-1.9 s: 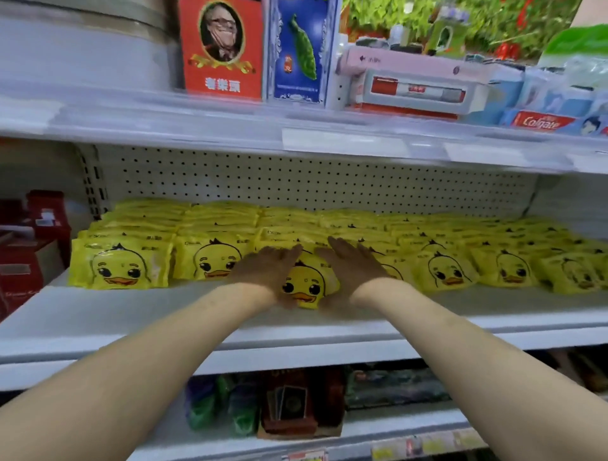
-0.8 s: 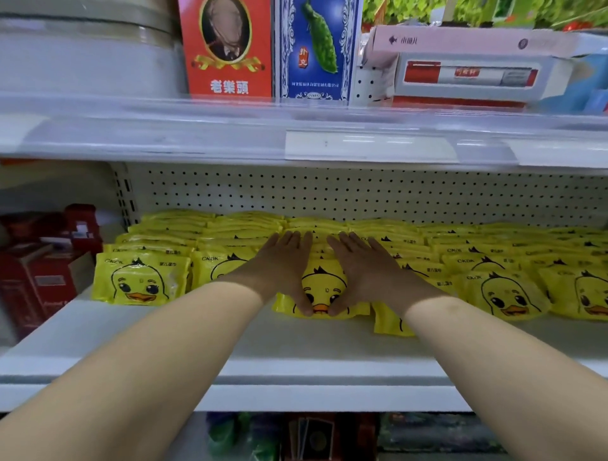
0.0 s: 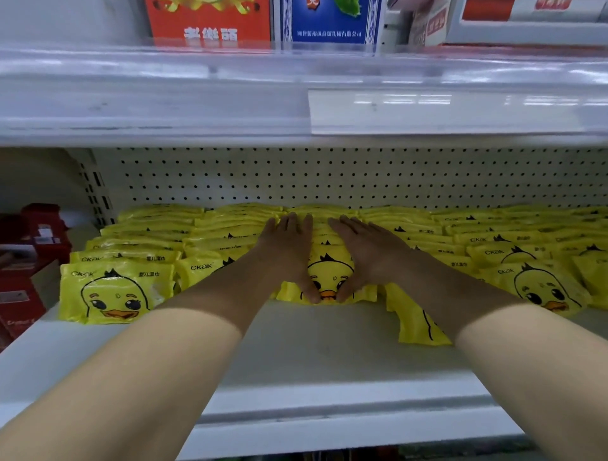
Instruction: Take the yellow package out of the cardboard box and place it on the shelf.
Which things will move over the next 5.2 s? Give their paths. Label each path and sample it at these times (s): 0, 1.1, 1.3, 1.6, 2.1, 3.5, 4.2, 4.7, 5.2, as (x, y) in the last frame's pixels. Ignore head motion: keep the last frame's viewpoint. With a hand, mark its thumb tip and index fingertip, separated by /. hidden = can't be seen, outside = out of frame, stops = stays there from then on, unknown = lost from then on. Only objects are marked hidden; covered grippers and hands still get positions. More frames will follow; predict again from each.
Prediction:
left hand: (317, 302)/(307, 212) (319, 294)/(309, 211) (322, 292)/(308, 205) (309, 276)/(287, 233) (307, 268)/(299, 252) (320, 272)/(322, 264) (315, 250)/(310, 244) (303, 238)/(301, 233) (306, 241)/(306, 235)
right hand: (336, 302)/(331, 215) (336, 294)/(332, 213) (336, 295)/(332, 213) (356, 264)/(365, 222) (362, 262)/(366, 244) (354, 267)/(353, 258) (361, 246)/(362, 239) (362, 241)/(362, 237) (361, 248)/(363, 244)

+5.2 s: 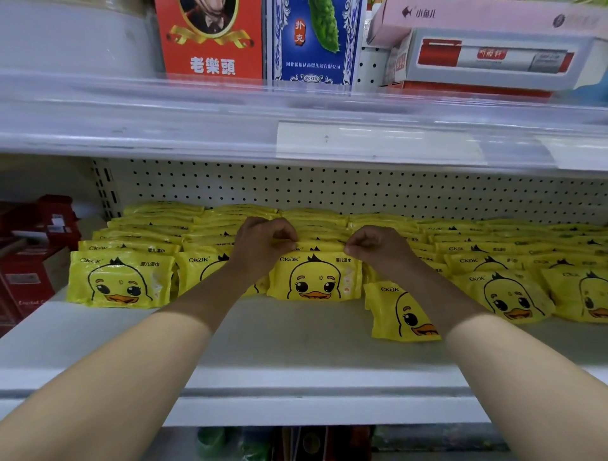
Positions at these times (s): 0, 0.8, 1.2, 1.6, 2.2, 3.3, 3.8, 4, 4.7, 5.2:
left hand: (294, 242)/(295, 236) (294, 234)/(291, 229) (295, 234)/(298, 230) (303, 235)/(307, 229) (299, 233)/(299, 234) (300, 228)/(290, 226) (298, 224)/(297, 222) (298, 225)/(298, 220) (296, 224)/(288, 225) (296, 216)/(295, 216)
right hand: (344, 250)/(347, 247) (354, 236)/(355, 234) (350, 240)/(348, 235) (343, 241)/(343, 237) (344, 238)/(344, 239) (334, 232)/(338, 233) (335, 224)/(335, 221) (333, 223)/(333, 220) (333, 227)/(338, 231) (328, 220)/(334, 222)

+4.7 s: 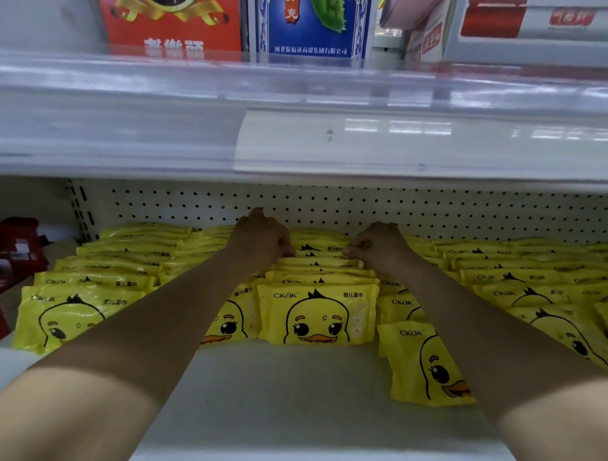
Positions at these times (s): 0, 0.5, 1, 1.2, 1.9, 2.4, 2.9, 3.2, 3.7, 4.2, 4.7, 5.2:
yellow duck wipes package: (217, 316) (217, 316) (217, 316) (217, 316) (217, 316) (202, 317) (202, 318) (199, 320) (197, 321) stops
left hand: (296, 248)/(287, 248) (296, 238)/(294, 238) (309, 240)/(301, 214) (298, 325)/(307, 235) (273, 307)/(275, 238) (172, 307)/(170, 287) (177, 307)/(171, 289) (177, 310)/(171, 284) (179, 302)/(176, 282) (168, 295)/(173, 286) (183, 304)/(182, 290) (175, 298)/(180, 285)
right hand: (338, 251)/(344, 255) (333, 243)/(340, 245) (340, 240)/(352, 211) (319, 313)/(328, 229) (301, 306)/(309, 238) (236, 295)/(235, 275) (235, 302)/(241, 279) (235, 305)/(239, 282) (234, 306)/(237, 287) (237, 294)/(239, 285) (239, 299)/(242, 288) (239, 298)/(244, 291)

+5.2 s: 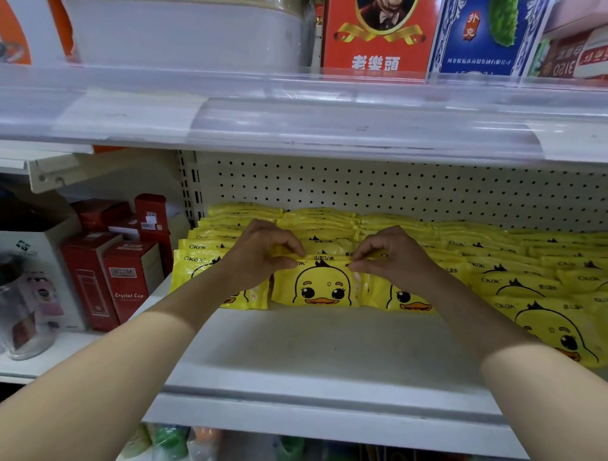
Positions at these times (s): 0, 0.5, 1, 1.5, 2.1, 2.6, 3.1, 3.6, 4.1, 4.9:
left hand: (297, 265)/(304, 254) (288, 252)/(293, 249) (287, 241)/(290, 233) (294, 246)/(295, 240) (296, 244)/(291, 243) (280, 242)/(279, 239) (304, 248)/(302, 247) (293, 229)/(291, 225) (298, 230)/(297, 229) (304, 303)/(290, 220)
right hand: (349, 269)/(353, 262) (351, 261)/(354, 259) (351, 245)/(351, 236) (350, 247)/(352, 236) (346, 249)/(354, 248) (344, 242)/(346, 234) (345, 253)/(350, 249) (348, 234)/(349, 228) (343, 232)/(346, 230) (318, 304)/(319, 225)

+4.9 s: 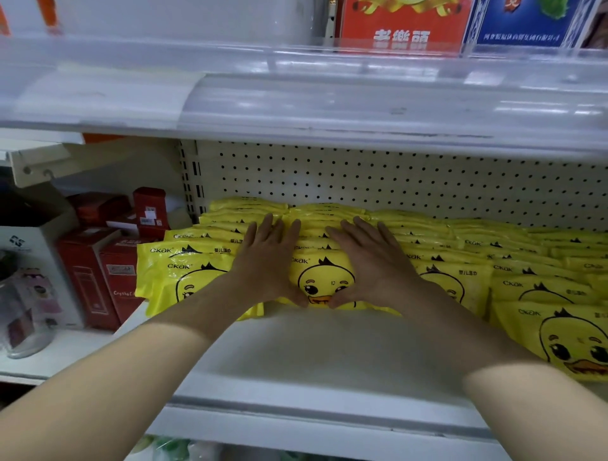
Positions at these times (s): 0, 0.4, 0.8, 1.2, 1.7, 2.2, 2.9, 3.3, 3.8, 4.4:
yellow duck wipes package: (202, 288) (202, 288) (202, 288) (202, 288) (202, 288) (200, 294) (199, 294) (203, 294) (224, 277) (224, 276)
left hand: (310, 305)/(297, 216) (308, 306)/(307, 216) (406, 316)/(387, 214) (423, 320)/(413, 227) (429, 314)/(417, 232) (254, 287)/(210, 190) (212, 310)/(169, 229) (202, 324)/(186, 216) (221, 303)/(215, 209) (217, 302)/(212, 209)
right hand: (326, 307)/(327, 223) (333, 310)/(332, 222) (432, 312)/(444, 220) (444, 307)/(455, 227) (439, 308)/(445, 241) (308, 281)/(332, 209) (201, 316)/(241, 230) (233, 316)/(253, 226) (238, 299)/(249, 219) (254, 296)/(247, 216)

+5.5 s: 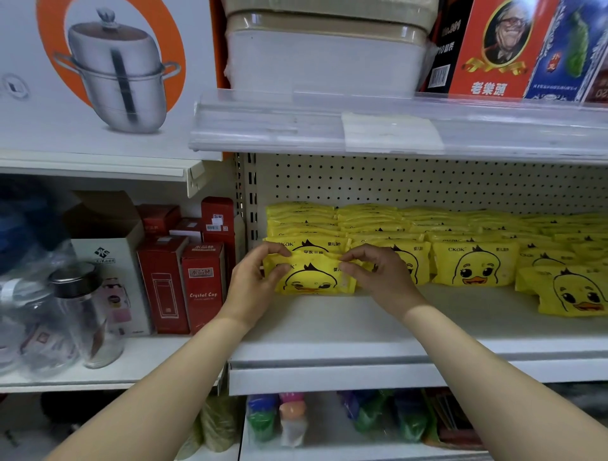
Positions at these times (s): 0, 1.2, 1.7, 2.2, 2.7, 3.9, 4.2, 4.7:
left hand: (289, 266)/(289, 257) (297, 237)/(293, 233) (285, 238)/(285, 233) (290, 236)/(284, 238) (283, 230)/(284, 226) (302, 297)/(295, 217) (304, 293)/(297, 213) (308, 293)/(292, 212)
right hand: (340, 265)/(341, 263) (344, 243)/(347, 232) (337, 238)/(337, 232) (337, 236)/(340, 235) (338, 230)/(339, 224) (318, 298)/(317, 219) (324, 295)/(318, 218) (333, 286)/(329, 221)

